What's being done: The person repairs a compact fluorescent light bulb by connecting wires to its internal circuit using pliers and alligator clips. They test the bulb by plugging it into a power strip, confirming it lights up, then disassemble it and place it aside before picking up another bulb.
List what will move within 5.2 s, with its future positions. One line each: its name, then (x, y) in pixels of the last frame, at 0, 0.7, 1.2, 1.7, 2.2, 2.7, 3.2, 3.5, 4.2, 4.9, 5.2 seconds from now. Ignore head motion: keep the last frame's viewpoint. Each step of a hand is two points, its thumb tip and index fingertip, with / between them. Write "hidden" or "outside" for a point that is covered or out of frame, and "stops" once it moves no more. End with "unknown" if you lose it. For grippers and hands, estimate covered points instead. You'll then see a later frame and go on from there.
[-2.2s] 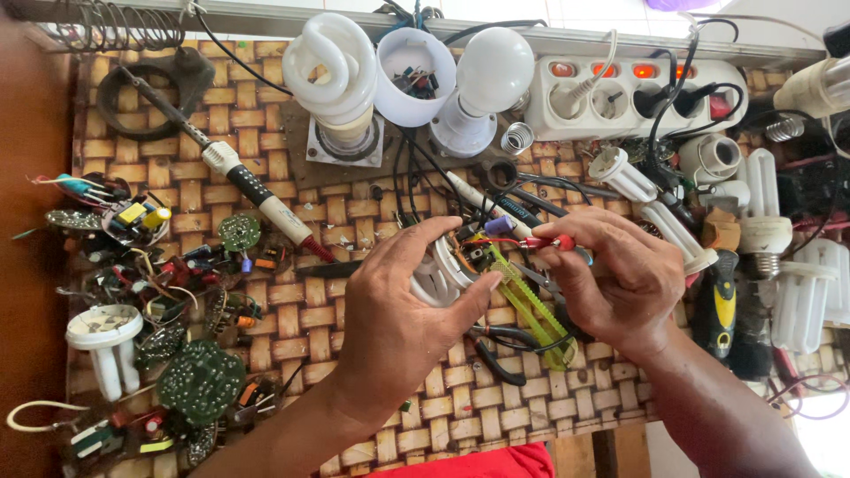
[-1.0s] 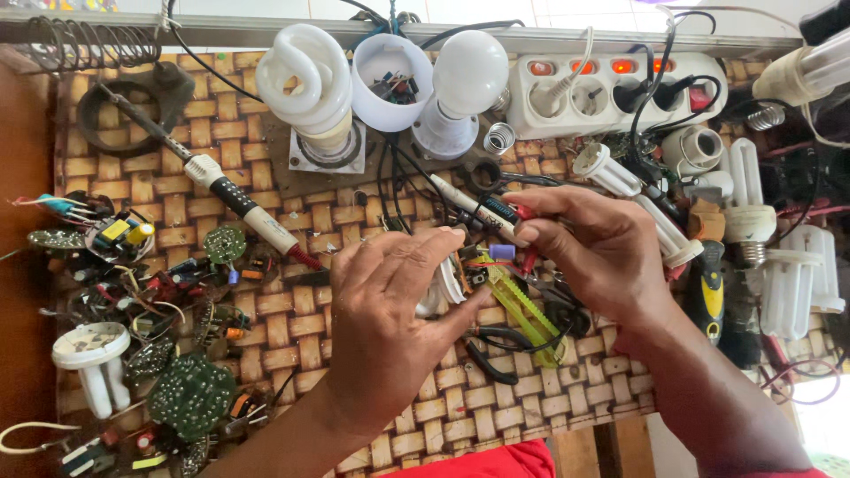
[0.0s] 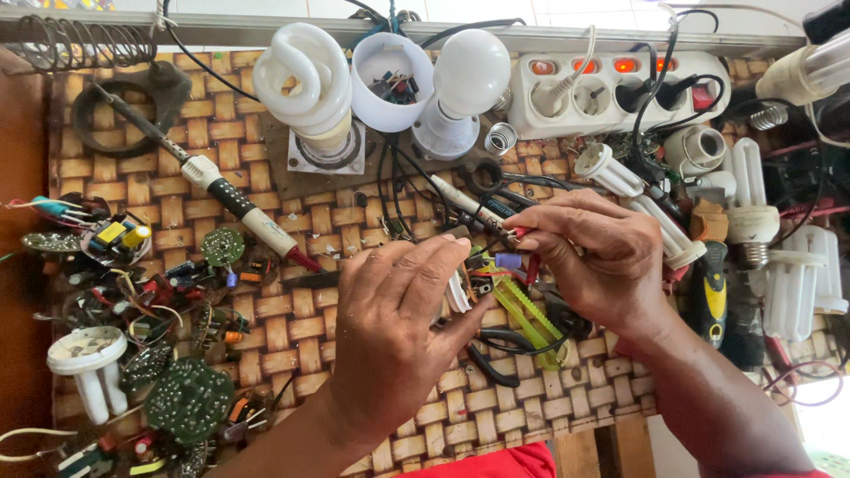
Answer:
small spiral CFL bulb with exposed circuit board: (456, 289) (455, 290) (455, 291) (449, 286) (435, 269) (448, 267) (463, 278) (443, 253) (441, 249) (440, 253) (429, 255)
black test cord with plug and red alligator clips: (523, 242) (525, 243) (522, 242) (542, 246) (557, 207) (557, 182) (549, 157) (509, 62) (517, 54) (516, 60) (515, 67)
left hand: (496, 290)/(464, 246) (494, 290)/(465, 246) (494, 290)/(465, 246) (495, 299)/(453, 243) (480, 293)/(438, 227) (487, 300)/(458, 224) (496, 325)/(470, 230) (477, 290)/(449, 231) (478, 283)/(438, 221) (472, 283)/(434, 218) (467, 288)/(415, 214)
right hand: (522, 234)/(513, 224) (521, 240)/(514, 232) (519, 238)/(510, 228) (614, 196)/(578, 158) (617, 202)/(613, 195) (621, 201)/(629, 209) (682, 95)/(678, 80) (635, 73)/(634, 64) (617, 77)/(630, 72) (610, 80)/(621, 72) (611, 90)/(617, 78)

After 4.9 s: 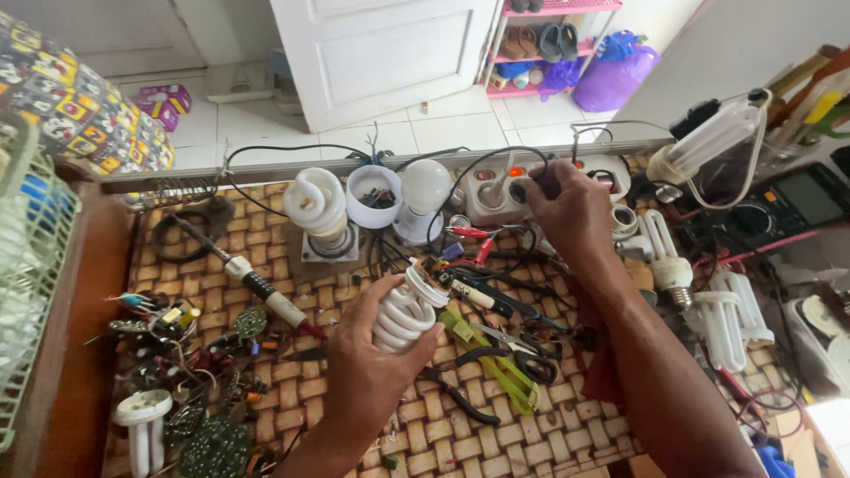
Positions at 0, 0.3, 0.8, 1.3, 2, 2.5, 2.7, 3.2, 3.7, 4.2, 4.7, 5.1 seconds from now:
small spiral CFL bulb with exposed circuit board: (410, 308) (405, 313) (398, 311) (400, 311) (392, 302) (388, 298) (379, 296) (382, 297) (404, 313) (417, 319) (419, 317) (429, 310)
left hand: (436, 329)/(404, 283) (435, 336)/(392, 283) (428, 327)/(385, 285) (427, 322)/(393, 271) (419, 310)/(381, 264) (396, 299)/(388, 264) (376, 294)/(369, 276) (374, 292)/(368, 279) (419, 314)/(396, 291) (442, 322)/(418, 301) (447, 327)/(419, 300) (471, 325)/(447, 302)

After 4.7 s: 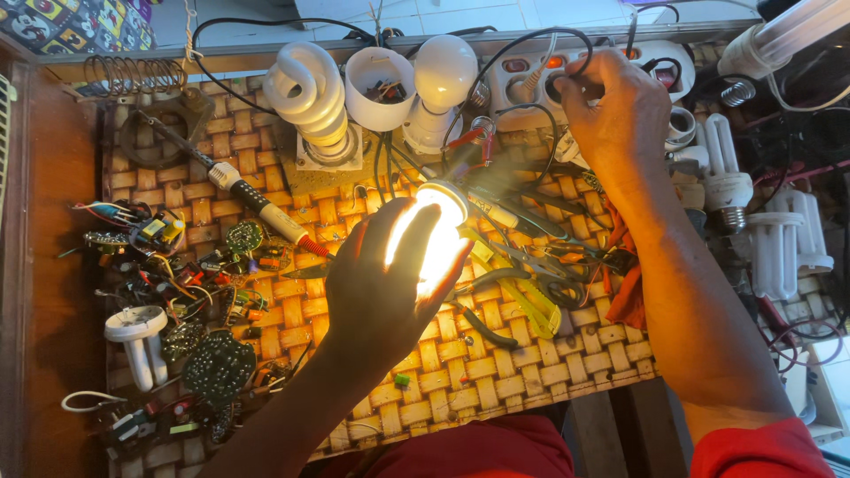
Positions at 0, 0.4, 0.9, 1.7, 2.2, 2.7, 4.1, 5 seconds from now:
small spiral CFL bulb with exposed circuit board: (432, 232) (445, 224) (442, 213) (438, 211) (444, 228) (366, 290) (397, 323) (382, 321)
black test cord with plug and red alligator clips: (481, 76) (485, 76) (486, 73) (483, 78) (486, 90) (548, 186) (452, 281) (461, 246)
left hand: (464, 244)/(433, 213) (494, 242)/(468, 214) (494, 218)/(470, 197) (477, 218)/(465, 203) (499, 254)/(446, 201) (374, 317)/(340, 279) (432, 343)/(403, 283) (429, 326)/(376, 284)
right hand: (562, 78)/(573, 74) (563, 76)/(573, 71) (563, 75)/(573, 70) (566, 71)/(568, 70) (607, 55)/(604, 52) (588, 156)/(582, 151) (443, 288)/(437, 267) (451, 255)/(451, 229)

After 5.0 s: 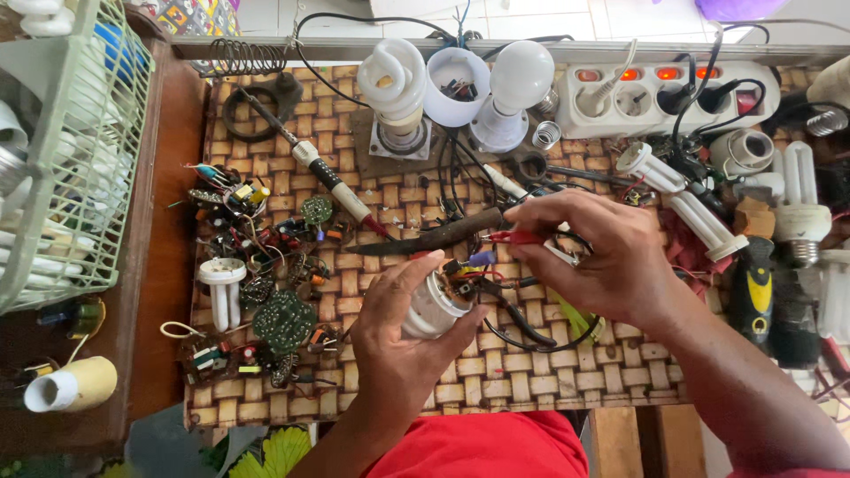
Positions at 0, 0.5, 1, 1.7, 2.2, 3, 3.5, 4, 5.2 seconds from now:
small spiral CFL bulb with exposed circuit board: (440, 296) (437, 293) (427, 294) (401, 291) (398, 302) (337, 323) (250, 384) (221, 390) (152, 352)
black test cord with plug and red alligator clips: (518, 239) (518, 242) (532, 230) (621, 162) stops
left hand: (481, 307)/(439, 261) (473, 294)/(440, 262) (461, 296)/(424, 258) (440, 307)/(393, 256) (428, 328)/(389, 264) (362, 342)/(321, 285) (278, 400)/(218, 354) (242, 410)/(189, 363) (215, 349)/(144, 307)
right hand: (512, 244)/(516, 219) (510, 250)/(501, 235) (530, 225)/(525, 214) (696, 93)/(723, 53) (433, 317)/(414, 259) (397, 327)/(379, 264) (292, 375)/(266, 319) (266, 390)/(239, 333) (177, 349)/(158, 303)

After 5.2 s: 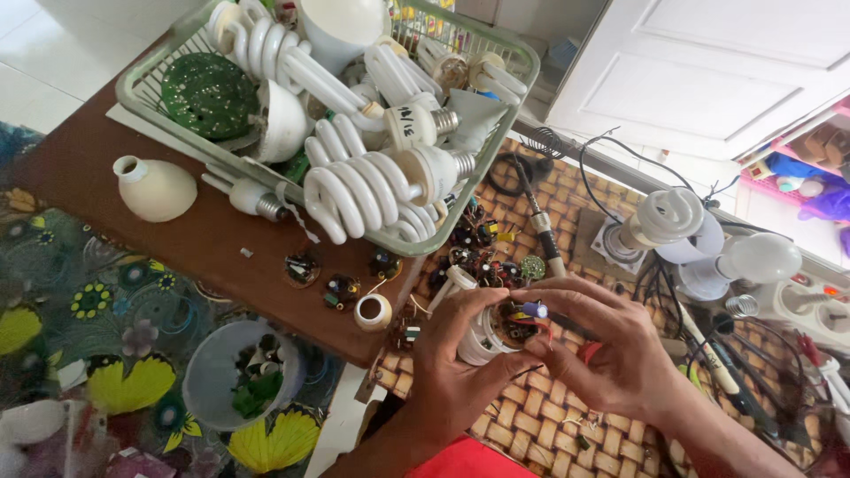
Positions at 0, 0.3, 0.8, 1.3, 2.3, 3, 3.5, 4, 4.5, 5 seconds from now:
small spiral CFL bulb with exposed circuit board: (495, 329) (522, 329) (550, 332) (554, 336) (549, 329) (548, 327) (549, 328) (543, 328) (537, 310) (550, 158)
left hand: (536, 350)/(503, 296) (559, 351)/(522, 294) (587, 360)/(555, 300) (592, 362)/(559, 305) (576, 352)/(554, 298) (569, 349)/(548, 305) (569, 343)/(553, 304) (555, 344)/(544, 305) (551, 339)/(527, 283) (501, 270)/(461, 224)
right hand: (535, 340)/(518, 301) (559, 344)/(543, 304) (585, 358)/(572, 302) (598, 353)/(582, 307) (559, 359)/(568, 294) (558, 360)/(569, 301) (556, 364)/(567, 296) (543, 363)/(555, 296) (542, 349)/(558, 284) (562, 194)/(608, 136)

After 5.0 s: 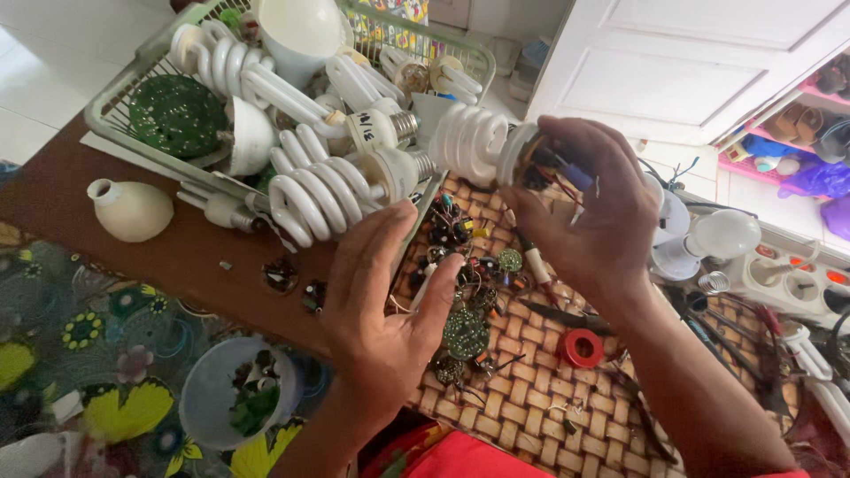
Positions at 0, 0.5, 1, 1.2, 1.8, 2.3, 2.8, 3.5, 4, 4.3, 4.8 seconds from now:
small spiral CFL bulb with exposed circuit board: (498, 150) (442, 91) (416, 86) stops
large spiral CFL bulb with yellowed base: (345, 190) (345, 190) (345, 190) (345, 190) (342, 194) (404, 79) (424, 132) (452, 255) (532, 279) (555, 286) (565, 290)
left hand: (454, 258)/(410, 216) (414, 243)/(386, 213) (386, 250)/(365, 225) (381, 253)/(361, 231) (349, 257)/(332, 238) (325, 257)/(309, 236) (359, 265)/(341, 238) (451, 286)/(418, 211) (521, 305)/(504, 230) (534, 289)/(517, 233) (544, 288)/(526, 253)
right hand: (512, 183)/(547, 124) (452, 130)/(483, 75) (430, 118)/(445, 71) (430, 120)/(442, 70) (411, 191)/(404, 153) (478, 128)/(475, 104) (508, 172)/(487, 170) (529, 280)/(495, 286) (586, 330)/(553, 333) (611, 322)/(576, 343) (643, 316)/(603, 296)

